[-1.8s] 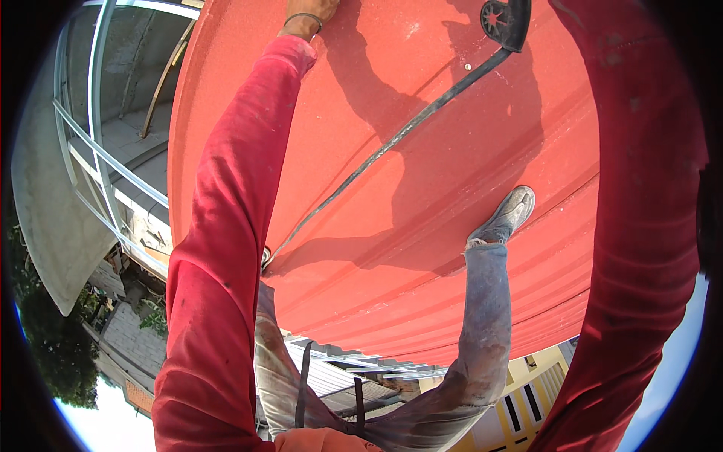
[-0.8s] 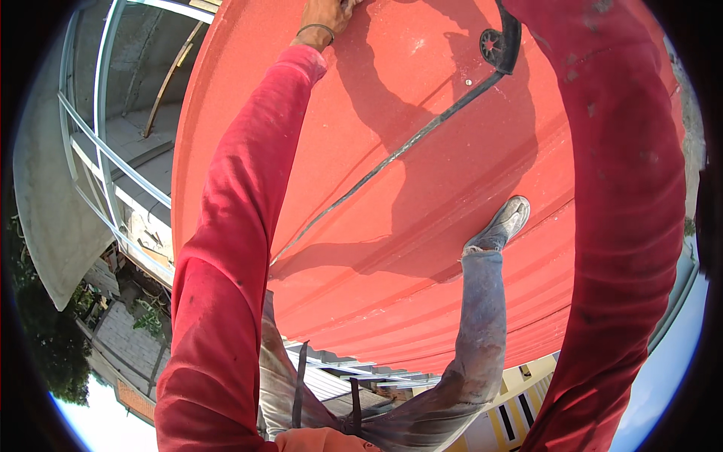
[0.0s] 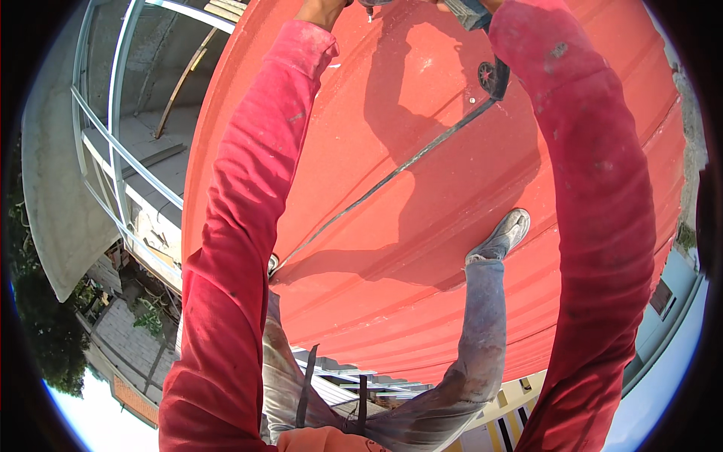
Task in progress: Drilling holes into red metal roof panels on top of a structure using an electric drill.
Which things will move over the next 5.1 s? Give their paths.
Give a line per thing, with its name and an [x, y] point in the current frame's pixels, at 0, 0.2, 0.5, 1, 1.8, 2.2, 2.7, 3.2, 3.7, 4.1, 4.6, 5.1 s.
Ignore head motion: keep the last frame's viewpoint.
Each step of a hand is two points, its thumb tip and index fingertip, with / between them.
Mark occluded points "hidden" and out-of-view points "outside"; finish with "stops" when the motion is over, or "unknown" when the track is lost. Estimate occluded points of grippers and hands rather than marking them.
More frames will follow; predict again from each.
teal corded electric drill: [461, 10] [447, 4] outside [395, 37] [504, 87] outside outside outside outside outside outside outside
small roofing screw: hidden hidden hidden hidden [370, 13] [376, 17] [380, 18] [382, 18] [386, 24] [387, 23] [387, 24] [376, 18]
left hand: outside outside outside [345, 22]/[340, 2] [373, 16]/[369, 6] [375, 23]/[371, 18] [378, 25]/[375, 17] [379, 27]/[375, 18] [379, 30]/[379, 18] [381, 28]/[379, 19] [385, 26]/[379, 20] [377, 21]/[371, 8]
right hand: outside outside outside [398, 57]/[412, 26] [501, 109]/[521, 91] [426, 2]/outside outside outside [427, 9]/outside [439, 11]/outside [452, 19]/[466, 9] [443, 22]/[458, 12]

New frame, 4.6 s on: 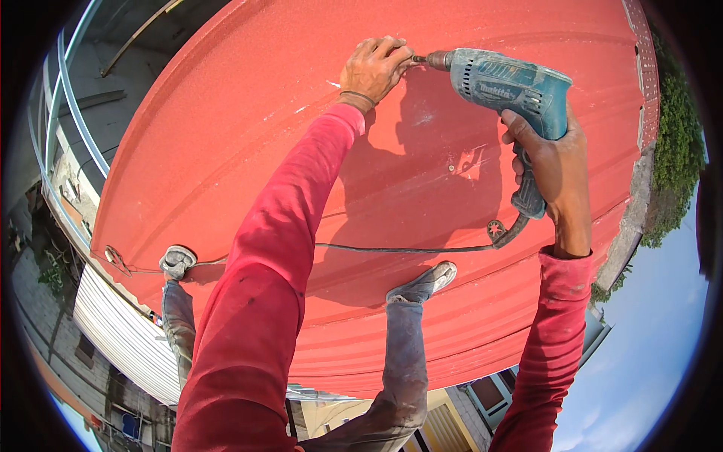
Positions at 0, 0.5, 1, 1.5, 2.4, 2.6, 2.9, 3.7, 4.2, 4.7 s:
teal corded electric drill: [519, 89] [509, 93] [499, 81] [510, 71] [479, 81] [479, 83] [483, 81] [474, 93] [472, 95] [466, 98]
small roofing screw: [412, 60] [404, 48] [408, 50] [411, 53] hidden hidden hidden hidden hidden hidden
left hand: [409, 61]/[407, 52] [403, 51]/[406, 35] [407, 54]/[408, 38] [405, 59]/[414, 41] [406, 59]/[408, 40] [410, 60]/[409, 38] [411, 62]/[409, 42] [413, 64]/[409, 41] [414, 65]/[408, 41] [413, 66]/[409, 48]
right hand: [508, 118]/[519, 111] [498, 116]/[512, 109] [497, 104]/[515, 87] [498, 99]/[515, 81] [474, 113]/[496, 78] [476, 119]/[499, 82] [477, 120]/[500, 76] [473, 131]/[498, 86] [473, 139]/[497, 90] [470, 138]/[494, 84]

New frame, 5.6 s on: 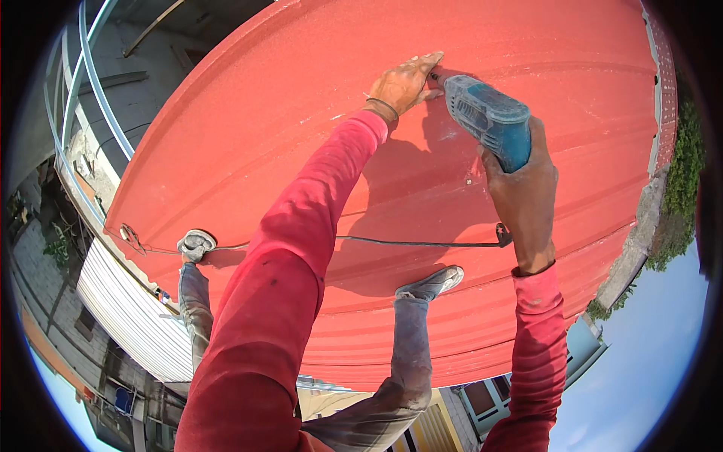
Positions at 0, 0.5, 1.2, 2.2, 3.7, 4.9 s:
teal corded electric drill: [491, 116] [484, 129] [482, 130] [463, 112] [422, 231] [422, 231]
left hand: [438, 91]/[438, 54] [435, 91]/[438, 55] [436, 89]/[437, 54] [422, 94]/[429, 56] [381, 156]/[397, 106] [393, 104]/[410, 51]
right hand: [486, 146]/[512, 115] [479, 162]/[508, 129] [481, 163]/[508, 125] [475, 147]/[497, 109] [442, 267]/[440, 284] [455, 257]/[455, 276]

